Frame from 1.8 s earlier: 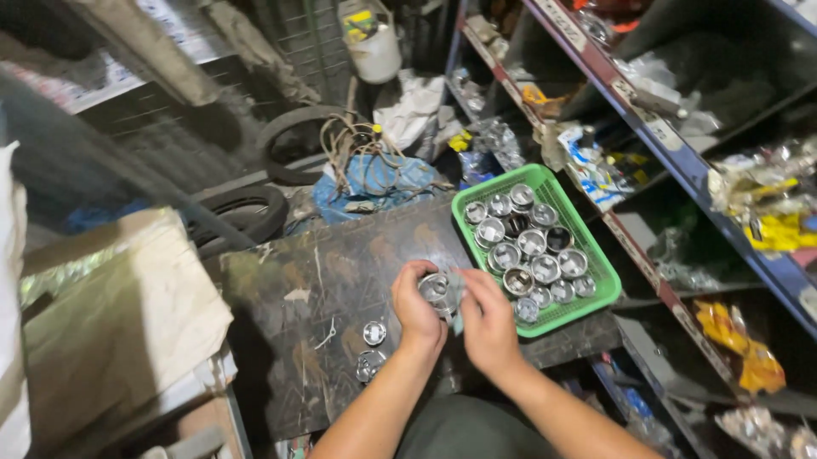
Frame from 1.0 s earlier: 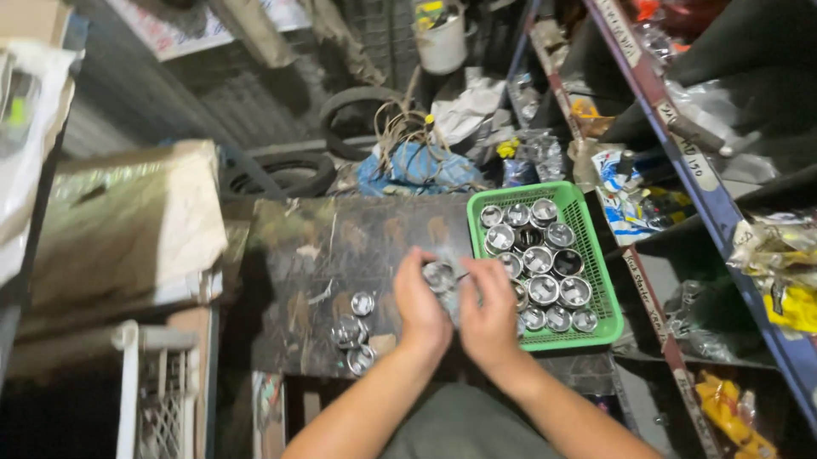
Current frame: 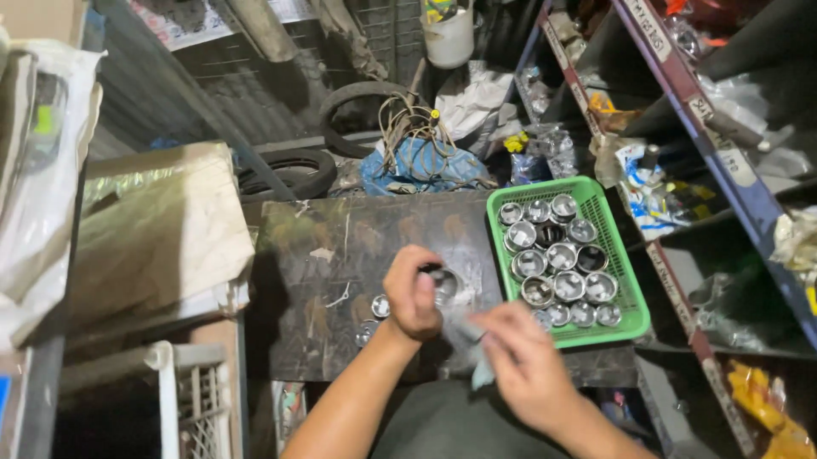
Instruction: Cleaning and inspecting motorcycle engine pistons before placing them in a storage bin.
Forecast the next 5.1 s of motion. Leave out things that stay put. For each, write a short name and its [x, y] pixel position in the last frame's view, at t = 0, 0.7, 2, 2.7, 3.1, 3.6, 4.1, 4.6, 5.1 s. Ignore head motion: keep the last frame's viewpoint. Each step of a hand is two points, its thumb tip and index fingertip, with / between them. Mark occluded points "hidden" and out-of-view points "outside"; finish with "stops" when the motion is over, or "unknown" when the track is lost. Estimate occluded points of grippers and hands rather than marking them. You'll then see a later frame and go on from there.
silver engine piston: [440, 284] [472, 332] [445, 313] [448, 278] [454, 290] [472, 317] [474, 316] [464, 289] [477, 299]
grey-green sandpaper piece: [472, 347] hidden [463, 317] [439, 304] [465, 316] [501, 339] [494, 318] [488, 295] [498, 314]
left hand: [431, 278]/[441, 263] [479, 327]/[475, 305] [439, 289]/[447, 300] [434, 275]/[442, 271] [436, 268]/[457, 267] [452, 310]/[466, 305] [475, 322]/[468, 313] [443, 280]/[462, 262] [462, 271]/[480, 269]
right hand: [490, 344]/[467, 323] [477, 325]/[474, 332] [472, 326]/[458, 303] [438, 328]/[438, 291] [470, 333]/[473, 290] [509, 349]/[497, 313] [510, 351]/[483, 306] [496, 321]/[484, 278] [509, 322]/[496, 293]

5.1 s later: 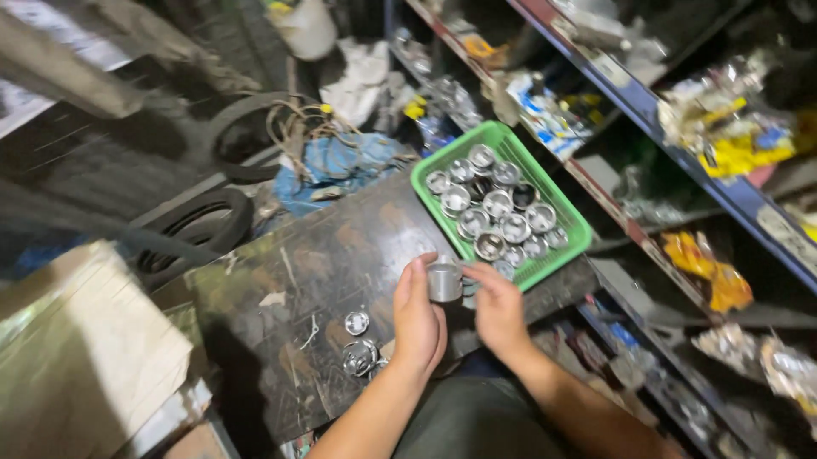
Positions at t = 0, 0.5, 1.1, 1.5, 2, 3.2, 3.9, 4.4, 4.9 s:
silver engine piston: [444, 280] [520, 269] [507, 270] [498, 270] stops
grey-green sandpaper piece: [468, 288] [541, 289] [540, 259] [438, 305] [346, 333] [450, 260] [420, 309] [407, 279] [403, 289]
silver engine piston: [356, 360] [356, 360] [356, 360] [356, 360] [330, 360] [384, 294] [407, 316] [387, 282] [391, 284]
left hand: [419, 263]/[436, 254] [529, 270]/[532, 265] [533, 277]/[530, 256] [436, 316]/[431, 300] [342, 364]/[332, 353] [400, 282]/[390, 273] [389, 300]/[394, 301] [359, 263]/[384, 268] [373, 265]/[385, 270]
right hand: [482, 291]/[460, 269] [537, 290]/[533, 278] [545, 260]/[538, 250] [447, 311]/[428, 304] [345, 338]/[343, 329] [450, 251]/[439, 233] [417, 305]/[404, 299] [398, 266]/[390, 259] [397, 275]/[387, 268]

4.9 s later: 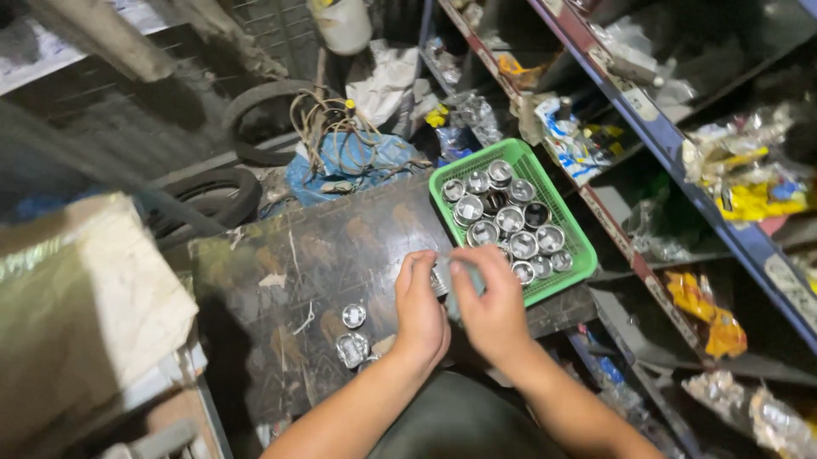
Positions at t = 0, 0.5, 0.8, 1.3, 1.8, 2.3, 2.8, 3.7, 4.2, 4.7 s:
grey-green sandpaper piece: [460, 280] [473, 302] [480, 337] [460, 306] [431, 301] [438, 282] [467, 328] [466, 333] [446, 305] [479, 311]
silver engine piston: [437, 277] [441, 286] [434, 300] [419, 283] [422, 274] [431, 277] [420, 289] [417, 294] [431, 299] [433, 297]
left hand: [427, 255]/[438, 261] [438, 276]/[451, 283] [437, 304]/[454, 302] [422, 305]/[430, 289] [398, 261]/[413, 253] [415, 255]/[431, 266] [410, 289]/[430, 282] [400, 290]/[425, 290] [400, 267]/[422, 280] [404, 266]/[432, 280]
right hand: [455, 266]/[446, 258] [479, 303]/[469, 293] [479, 328]/[469, 323] [470, 331]/[457, 317] [435, 292]/[432, 276] [446, 286]/[439, 262] [477, 323]/[452, 318] [471, 324]/[453, 318] [443, 324]/[437, 307] [475, 311]/[464, 305]

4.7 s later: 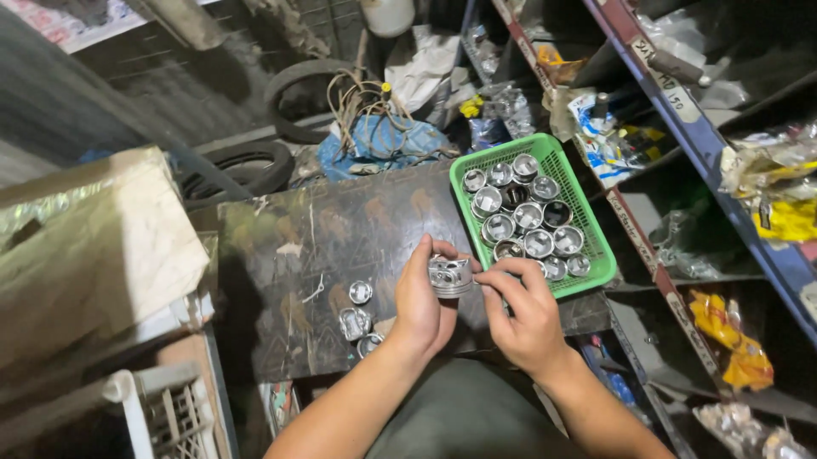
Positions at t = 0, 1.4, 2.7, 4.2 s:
grey-green sandpaper piece: [490, 283] [432, 253] [491, 258] hidden
silver engine piston: [449, 275] [422, 264] [450, 279] [451, 274]
left hand: [420, 236]/[447, 252] [397, 244]/[414, 245] [416, 260]/[435, 258] [442, 240]/[455, 254]
right hand: [487, 283]/[475, 276] [437, 260]/[418, 241] [499, 260]/[483, 252] [463, 272]/[448, 255]

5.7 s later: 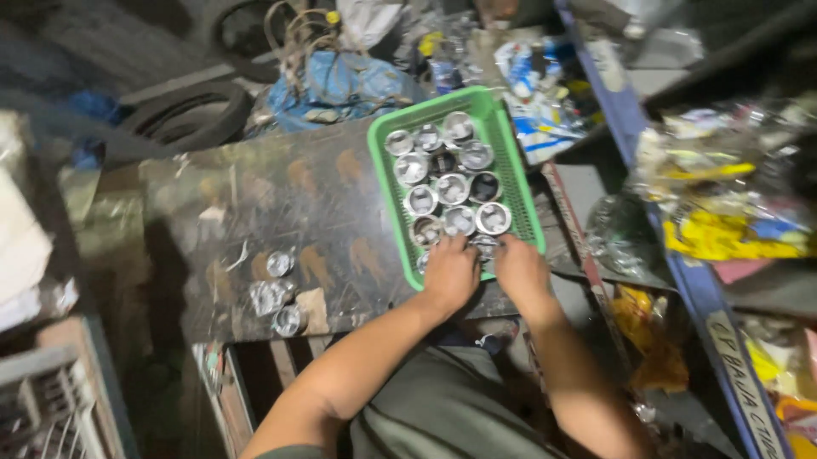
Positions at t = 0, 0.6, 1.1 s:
grey-green sandpaper piece: [492, 249] [283, 308] [272, 278]
silver engine piston: [483, 251] [432, 263] [432, 263]
silver engine piston: [271, 296] [253, 308] [279, 286]
left hand: [476, 262]/[473, 258] [257, 318]/[242, 299] [253, 300]/[237, 283]
right hand: [500, 252]/[498, 244] [278, 308]/[271, 297] [267, 289]/[269, 269]

